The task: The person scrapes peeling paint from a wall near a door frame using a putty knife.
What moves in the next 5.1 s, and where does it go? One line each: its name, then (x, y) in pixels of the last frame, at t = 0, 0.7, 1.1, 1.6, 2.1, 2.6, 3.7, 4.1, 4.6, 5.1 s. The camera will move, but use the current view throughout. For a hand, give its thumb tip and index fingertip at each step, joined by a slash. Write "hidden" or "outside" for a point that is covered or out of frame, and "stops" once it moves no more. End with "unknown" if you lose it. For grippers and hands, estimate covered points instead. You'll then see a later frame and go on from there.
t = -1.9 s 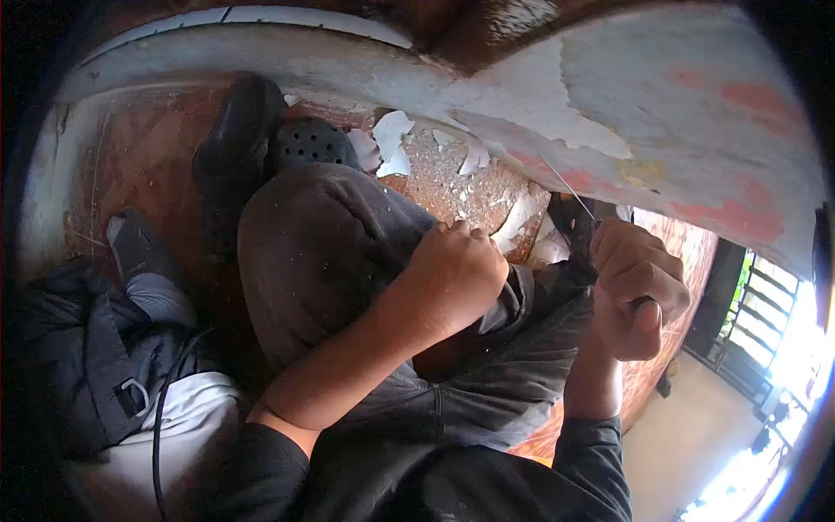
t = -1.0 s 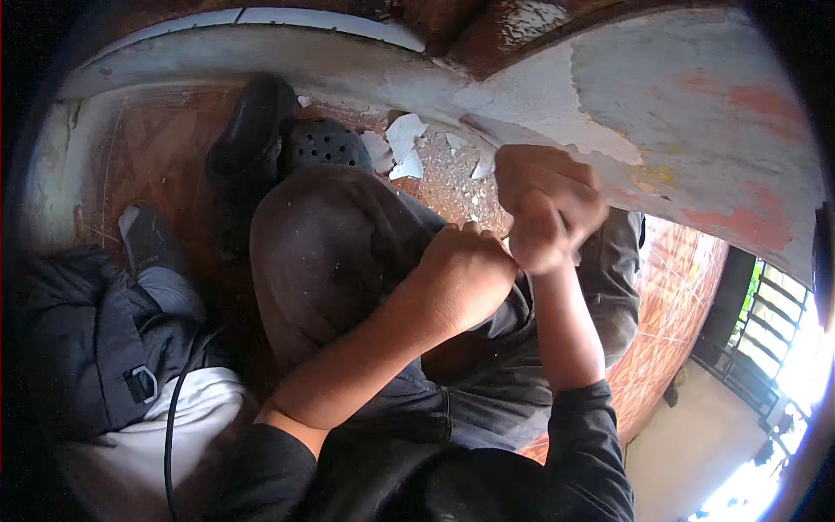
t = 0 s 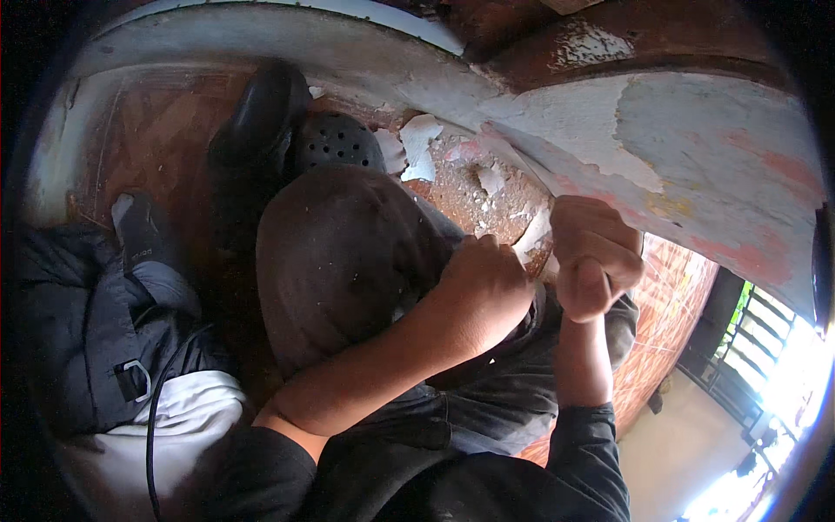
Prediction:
metal putty knife: (539, 185) (618, 291) (626, 311) (636, 324) (632, 316) (620, 298) (514, 180) (518, 169) (527, 175) (532, 170)
white paint flakes: (419, 144) (418, 130) (417, 125) (406, 118) (462, 164) (460, 179) stops
left hand: (505, 295)/(500, 281) (474, 198)/(463, 165) (451, 198)/(451, 175) (440, 176)/(405, 140) (479, 192)/(468, 157) (512, 276)/(523, 247) (544, 191)/(506, 143) (526, 178)/(518, 182) (528, 176)/(520, 169) (531, 172)/(524, 168)
right hand: (586, 259)/(570, 260) (638, 350)/(615, 341) (631, 348)/(611, 343) (636, 354)/(615, 349) (641, 342)/(616, 337) (619, 298)/(624, 292) (514, 223)/(509, 227) (514, 216)/(496, 226) stops

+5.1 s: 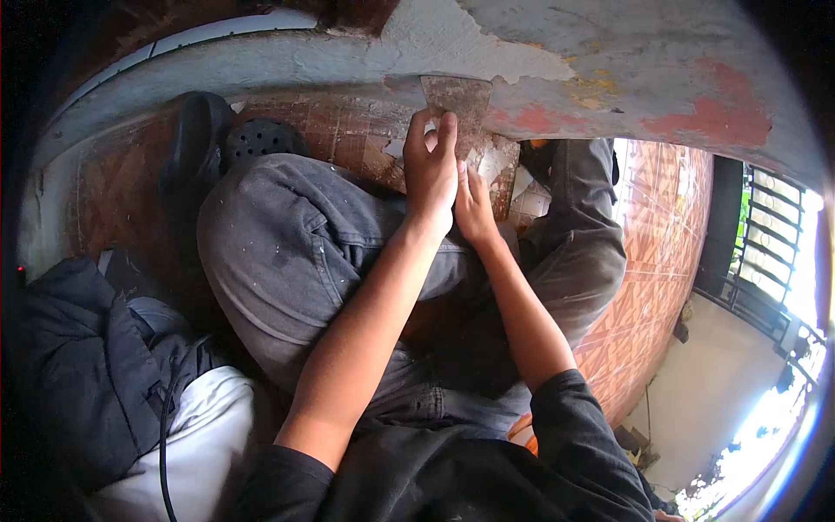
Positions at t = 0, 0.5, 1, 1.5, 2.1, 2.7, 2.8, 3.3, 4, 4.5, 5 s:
metal putty knife: (459, 115) (466, 117) (473, 115) (470, 115) (458, 116) (463, 106) (463, 105) (478, 95) (466, 117) (475, 116) (485, 96)
left hand: (451, 115)/(448, 114) (459, 116)/(453, 120) (466, 113)/(462, 115) (461, 112)/(458, 114) (452, 103)/(431, 97) (456, 104)/(453, 105) (448, 99)/(443, 98) (474, 102)/(464, 100) (449, 120)/(449, 118) (465, 113)/(462, 119) (471, 89)/(470, 102)
right hand: (456, 163)/(448, 176) (463, 161)/(457, 181) (479, 157)/(476, 180) (467, 156)/(461, 169) (450, 147)/(437, 162) (468, 146)/(455, 168) (457, 148)/(443, 169) (475, 145)/(459, 173) (468, 164)/(457, 196) (470, 157)/(457, 189) (487, 139)/(476, 173)

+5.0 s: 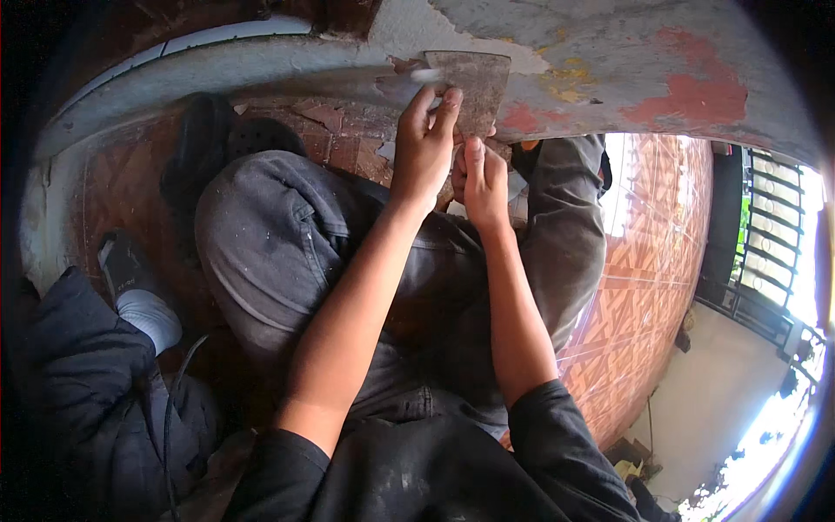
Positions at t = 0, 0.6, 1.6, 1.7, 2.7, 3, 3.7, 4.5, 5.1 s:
metal putty knife: (471, 99) (472, 120) (486, 106) (486, 99) (481, 119) (485, 120) (480, 117) (493, 120) (494, 106)
left hand: (456, 91)/(456, 105) (455, 119)/(448, 129) (469, 104)/(459, 113) (468, 95)/(461, 100) (464, 117)/(455, 128) (473, 118)/(473, 129) (465, 110)/(462, 127) (481, 111)/(492, 115) (473, 104)/(478, 107)
right hand: (474, 141)/(465, 175) (463, 168)/(451, 199) (474, 148)/(460, 182) (478, 141)/(464, 175) (469, 166)/(455, 198) (479, 169)/(468, 201) (469, 161)/(455, 196) (493, 158)/(486, 193) (486, 153)/(474, 186)

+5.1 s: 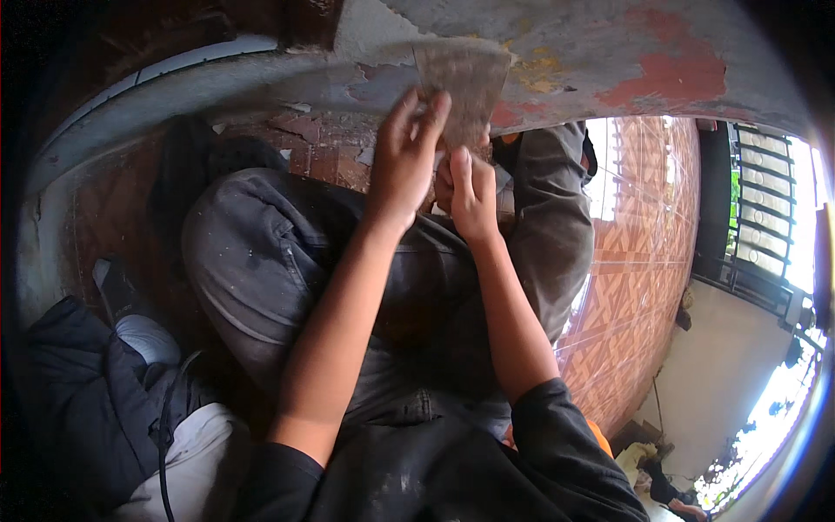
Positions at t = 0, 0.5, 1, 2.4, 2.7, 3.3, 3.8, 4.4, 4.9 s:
metal putty knife: (465, 99) (472, 118) (482, 114) (433, 112) (417, 117) (408, 104) (375, 106) (405, 123) (339, 111)
left hand: (442, 99)/(448, 102) (457, 116)/(456, 130) (466, 115)/(466, 125) (414, 116)/(422, 128) (401, 116)/(421, 120) (395, 102)/(412, 103) (368, 113)/(395, 111) (395, 118)/(413, 108) (358, 123)/(382, 113)
right hand: (461, 147)/(453, 181) (462, 164)/(448, 199) (467, 164)/(446, 193) (432, 162)/(429, 191) (428, 161)/(434, 170) (434, 140)/(446, 151) (411, 142)/(423, 134) (453, 173)/(451, 149) (409, 156)/(381, 117)

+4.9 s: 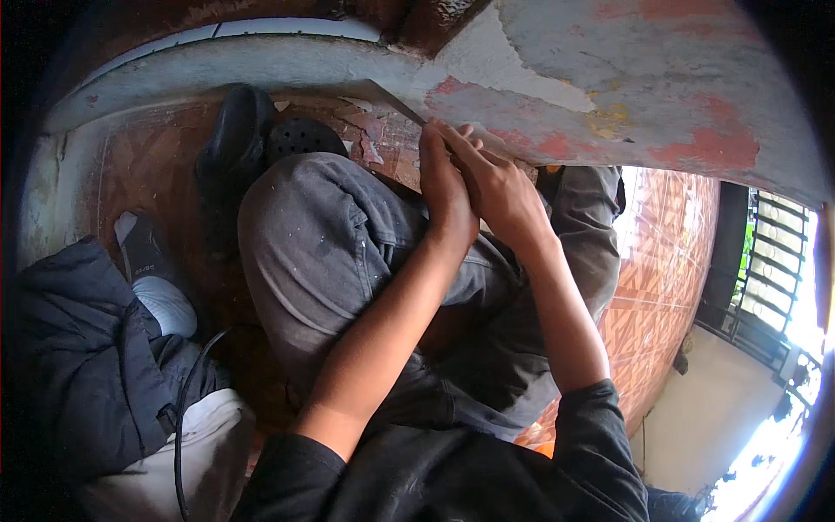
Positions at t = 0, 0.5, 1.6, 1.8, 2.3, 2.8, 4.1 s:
metal putty knife: (410, 114) (479, 134) (436, 122) (437, 121) (445, 121) (438, 121) (438, 113)
left hand: (427, 128)/(445, 123) (464, 109)/(469, 123) (427, 92)/(420, 113) (426, 91)/(420, 109) (435, 91)/(431, 115) (425, 88)/(415, 106) (427, 83)/(416, 90)
right hand: (470, 170)/(452, 128) (474, 193)/(473, 197) (393, 164)/(399, 187) (395, 162)/(403, 192) (413, 158)/(410, 187) (398, 161)/(400, 190) (391, 152)/(393, 179)

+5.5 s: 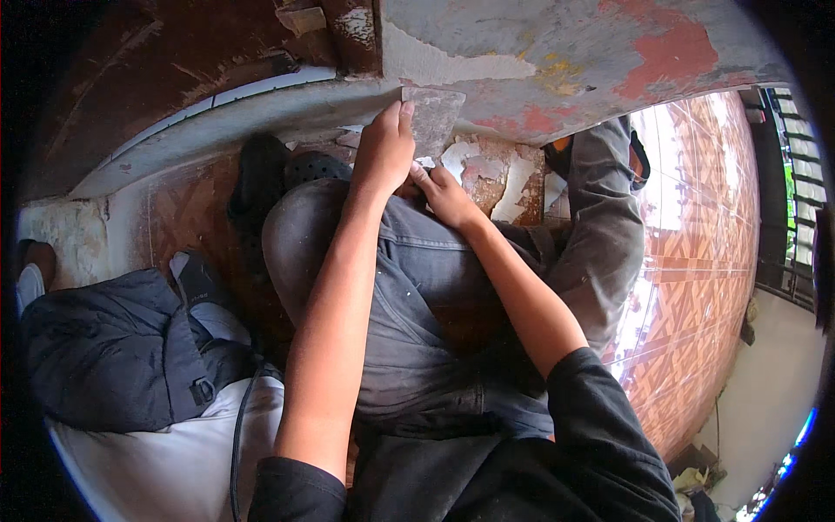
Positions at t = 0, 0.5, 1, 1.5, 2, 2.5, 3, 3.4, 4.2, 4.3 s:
metal putty knife: (429, 123) (431, 120) (437, 117) (449, 104) (445, 119) (449, 117) (448, 115) (444, 103) (473, 113) (470, 111)
left hand: (406, 104)/(408, 114) (406, 102)/(409, 112) (410, 99)/(413, 111) (420, 83)/(422, 94) (424, 102)/(422, 105) (426, 95)/(427, 108) (420, 95)/(427, 106) (421, 75)/(422, 83) (457, 105)/(447, 117) (451, 107)/(436, 120)
right hand: (408, 163)/(412, 192) (406, 159)/(415, 192) (415, 157)/(426, 188) (432, 145)/(434, 174) (433, 156)/(434, 189) (438, 154)/(435, 184) (436, 150)/(433, 178) (431, 132)/(427, 161) (447, 147)/(425, 171) (440, 148)/(419, 165)

